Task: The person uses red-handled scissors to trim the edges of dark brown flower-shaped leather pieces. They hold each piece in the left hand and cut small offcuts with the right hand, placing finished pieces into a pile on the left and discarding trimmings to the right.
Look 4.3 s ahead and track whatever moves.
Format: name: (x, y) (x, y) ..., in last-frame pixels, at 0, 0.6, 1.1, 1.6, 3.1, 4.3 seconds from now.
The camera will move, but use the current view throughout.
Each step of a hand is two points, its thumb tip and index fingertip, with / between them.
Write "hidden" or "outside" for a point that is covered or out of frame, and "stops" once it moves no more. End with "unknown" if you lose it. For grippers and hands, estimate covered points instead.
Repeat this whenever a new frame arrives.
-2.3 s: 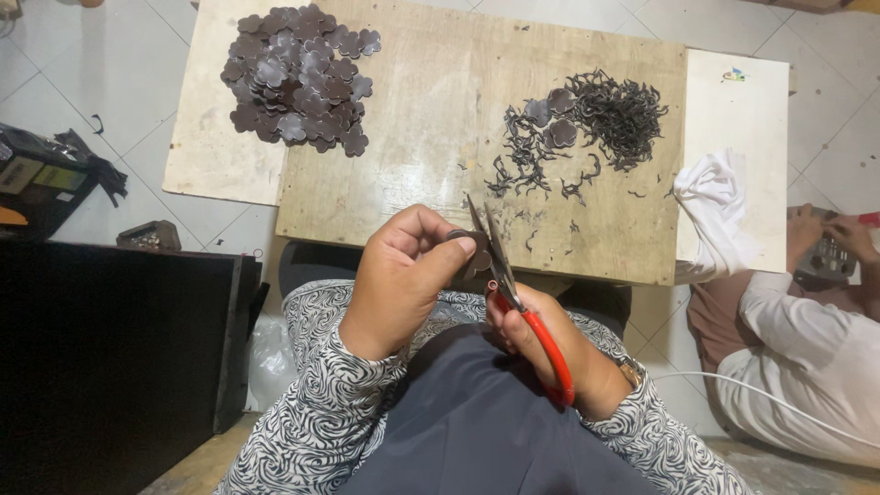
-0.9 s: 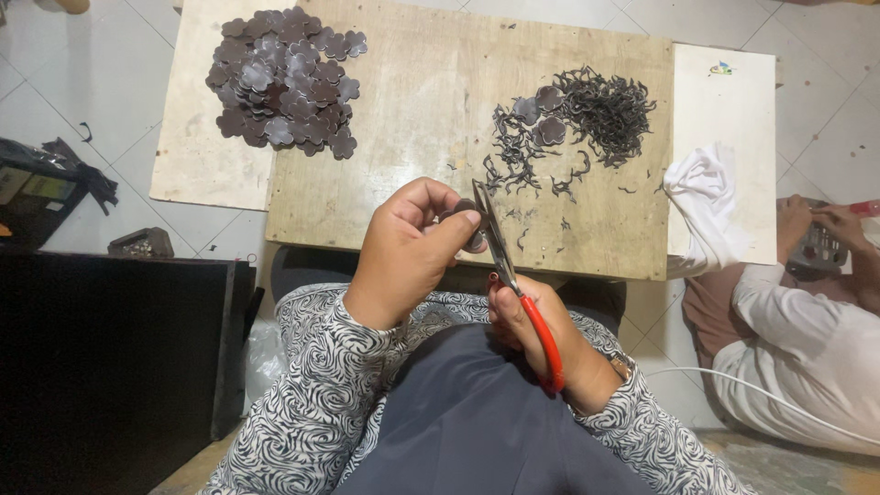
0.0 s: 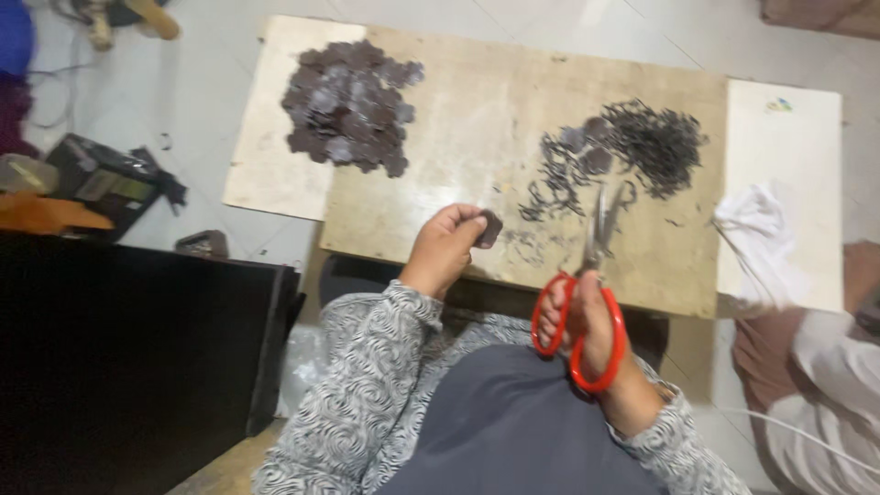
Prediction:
red-handled scissors: (590, 275) (614, 274) (705, 272) (777, 212) (819, 204) (824, 198)
dark brown leather flower piece: (572, 139) (572, 139) (572, 139) (572, 139) (558, 186) (570, 185)
dark brown leather flower piece: (597, 129) (597, 129) (597, 129) (597, 129) (579, 168) (593, 170)
pile of dark leather trimmings: (643, 151) (643, 151) (643, 151) (643, 151) (674, 155) (642, 182)
left hand: (483, 215)/(492, 211) (462, 201)/(411, 155) (609, 253)/(552, 170) (674, 189)/(628, 129) (712, 201)/(706, 147) (760, 158)/(760, 121)
right hand: (599, 272)/(563, 305) (621, 272)/(580, 307) (682, 265)/(665, 291) (739, 215)/(732, 232) (769, 199)/(770, 208) (770, 197)/(768, 204)

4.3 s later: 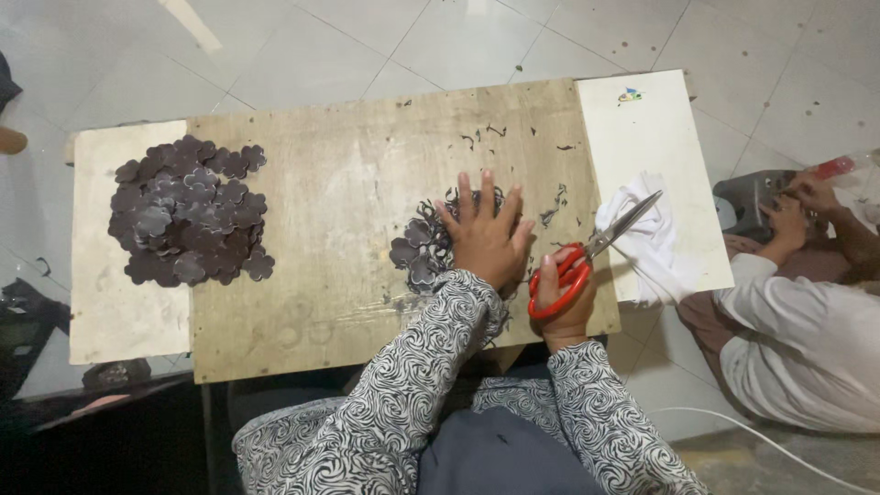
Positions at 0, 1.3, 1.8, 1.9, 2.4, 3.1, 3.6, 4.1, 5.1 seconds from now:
red-handled scissors: (588, 250) (582, 250) (586, 256) (588, 259) (625, 294) (615, 282) (616, 278) (607, 275) (608, 281)
left hand: (527, 224)/(518, 188) (556, 151)/(506, 98) (596, 214)/(603, 177) (583, 236)/(591, 203) (595, 280)/(606, 248) (589, 266)/(591, 251) (595, 250)/(581, 204) (575, 217)/(555, 172) (531, 287)/(519, 276)
right hand: (546, 258)/(549, 261) (549, 253)/(552, 259) (558, 260)/(563, 264) (559, 263)/(564, 266) (598, 285)/(590, 291) (587, 278)/(582, 282) (588, 272)/(583, 278) (579, 272)/(569, 281) (576, 279)/(567, 290)

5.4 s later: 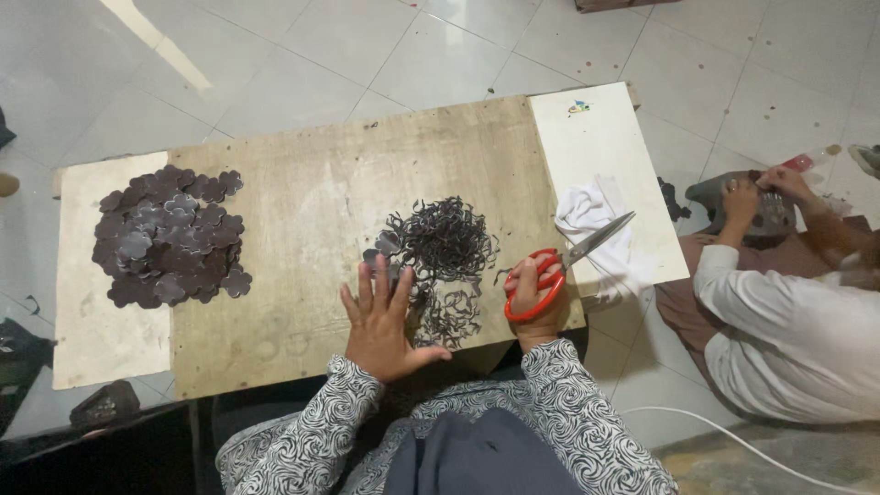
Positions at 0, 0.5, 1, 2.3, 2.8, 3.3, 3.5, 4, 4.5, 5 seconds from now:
red-handled scissors: (565, 261) (544, 251) (490, 220) (482, 206) (476, 221) (496, 228) (535, 256) (539, 261) stops
dark brown leather flower piece: (374, 258) (374, 258) (374, 258) (374, 258) (374, 258) (374, 258) (374, 258) (364, 269) (352, 280) (352, 280)
pile of dark leather trimmings: (444, 247) (444, 247) (444, 247) (444, 247) (444, 247) (444, 247) (444, 247) (444, 252) (436, 248) (420, 267)
left hand: (450, 355)/(403, 267) (419, 289)/(373, 240) (337, 264)/(286, 236) (333, 248)/(281, 219) (325, 266)/(269, 238) (362, 354)/(290, 292) (400, 387)/(338, 301) (444, 319)/(395, 256) (492, 335)/(486, 287) (393, 351)/(319, 298)
right hand: (530, 260)/(521, 273) (512, 255)/(512, 265) (478, 233)/(511, 246) (519, 115)/(528, 103) (460, 247)/(479, 237) (481, 257)/(496, 252) (503, 271)/(512, 273) stops

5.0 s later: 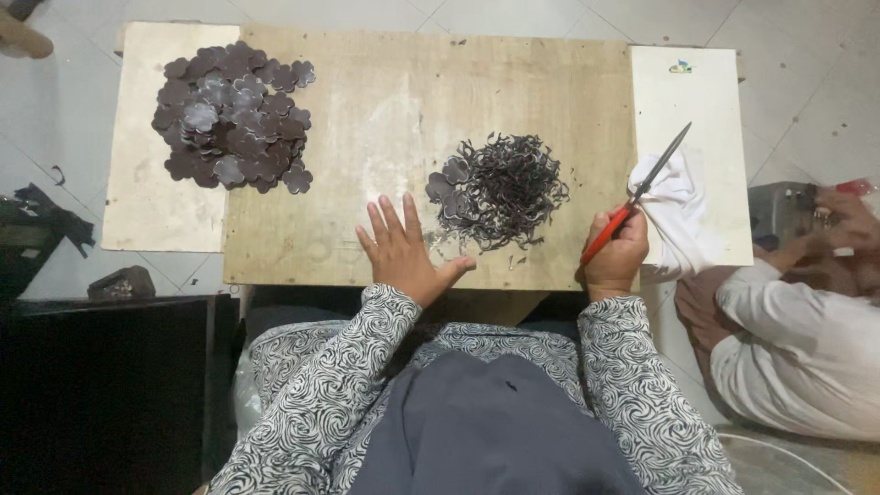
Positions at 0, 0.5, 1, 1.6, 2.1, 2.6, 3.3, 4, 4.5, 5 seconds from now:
red-handled scissors: (630, 205) (620, 204) (600, 209) (594, 208) (607, 219) (569, 237) (608, 259) (632, 265) (612, 265) (600, 244)
dark brown leather flower piece: (439, 187) (441, 183) (443, 179) (431, 197) (439, 209) (482, 248) (491, 269) (500, 271) (488, 273) (479, 283)
left hand: (470, 263)/(406, 196) (457, 198)/(429, 157) (445, 187)/(437, 171) (439, 210)/(424, 187) (435, 211)/(431, 201) (470, 253)/(467, 245) (475, 269)/(475, 259) (472, 282)/(468, 285) (485, 293)/(487, 268) (457, 285)/(463, 277)
right hand: (600, 205)/(611, 205) (584, 204)/(595, 206) (568, 209)/(579, 210) (565, 212)/(580, 205) (575, 211)/(583, 226) (488, 251)/(518, 254) (521, 262)/(546, 271) (526, 283)/(557, 281) (514, 284)/(547, 287) (521, 277)/(532, 291)

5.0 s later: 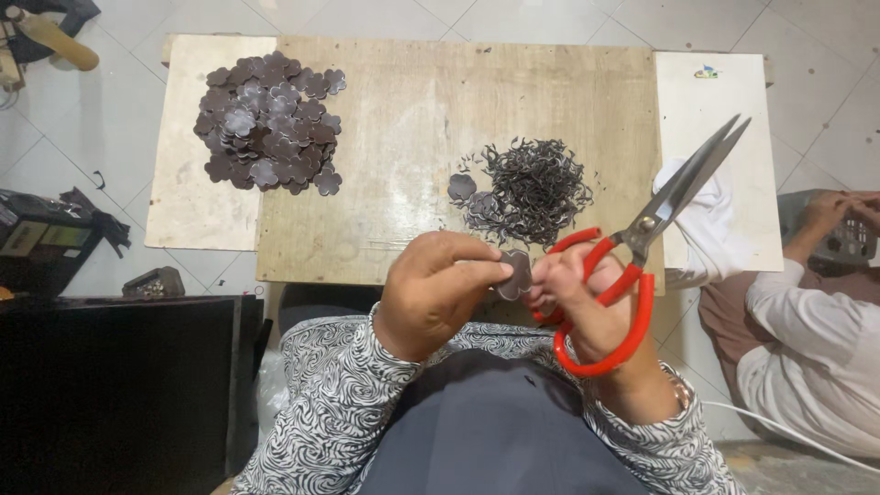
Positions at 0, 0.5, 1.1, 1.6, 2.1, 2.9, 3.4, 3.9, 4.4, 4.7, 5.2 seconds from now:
red-handled scissors: (634, 239) (619, 264) (651, 253) (572, 267) (541, 284) (524, 276) (537, 247) (565, 230) (594, 211) (562, 209) (555, 209)
dark brown leather flower piece: (513, 274) (520, 271) (547, 250) (488, 300) (471, 312) (486, 287) (464, 268) (436, 244) (451, 228) (448, 229) (460, 236)
left hand: (491, 274)/(499, 265) (498, 271)/(495, 257) (501, 370)/(496, 380) (491, 365)/(501, 361) (487, 339)/(510, 302) (493, 287)/(506, 273) (467, 266)/(474, 265) (443, 243)/(447, 237) (457, 218)/(463, 220) (455, 221)/(460, 218) (465, 232)/(464, 225)
right hand: (554, 269)/(565, 284) (528, 279)/(563, 277) (561, 260)/(589, 265) (502, 303)/(522, 299) (483, 317)/(509, 316) (503, 291)/(510, 276) (516, 269)/(526, 264) (540, 235)/(543, 250) (560, 210)/(571, 211) (542, 214)/(556, 207) (540, 219)/(558, 204)

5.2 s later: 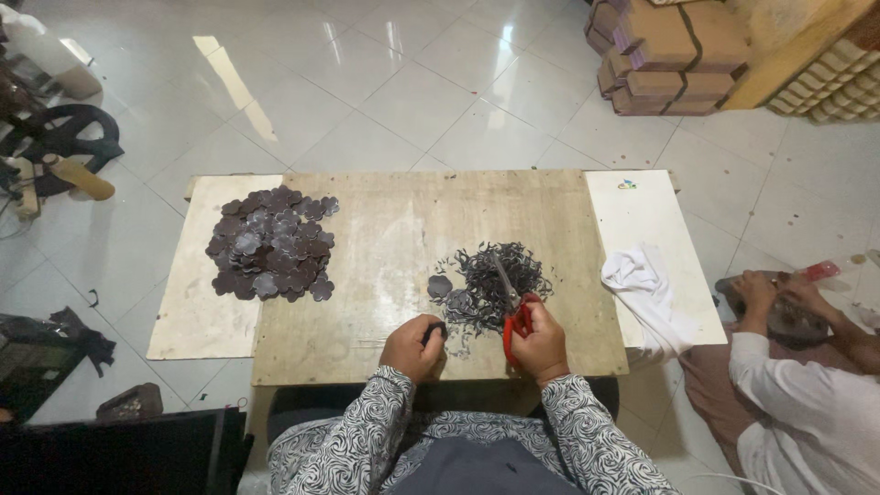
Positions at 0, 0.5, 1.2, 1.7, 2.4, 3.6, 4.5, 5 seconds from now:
red-handled scissors: (516, 304) (510, 303) (509, 305) (509, 305) (506, 305) (556, 310) (577, 288) (568, 304)
dark brown leather flower piece: (436, 333) (437, 333) (436, 334) (436, 334) (435, 334) (479, 359) (485, 330) (489, 307)
left hand: (440, 328)/(439, 322) (441, 329)/(440, 322) (439, 331)/(440, 324) (441, 329)/(440, 320) (440, 332)/(440, 323) (480, 351)/(475, 354) (501, 299)/(501, 294) (485, 317)/(494, 307)
right hand: (504, 314)/(518, 300) (502, 318)/(516, 300) (502, 321)/(514, 305) (502, 322)/(513, 307) (499, 319)/(513, 303) (531, 307)/(534, 313) (546, 284)/(550, 282) (503, 307)/(525, 314)

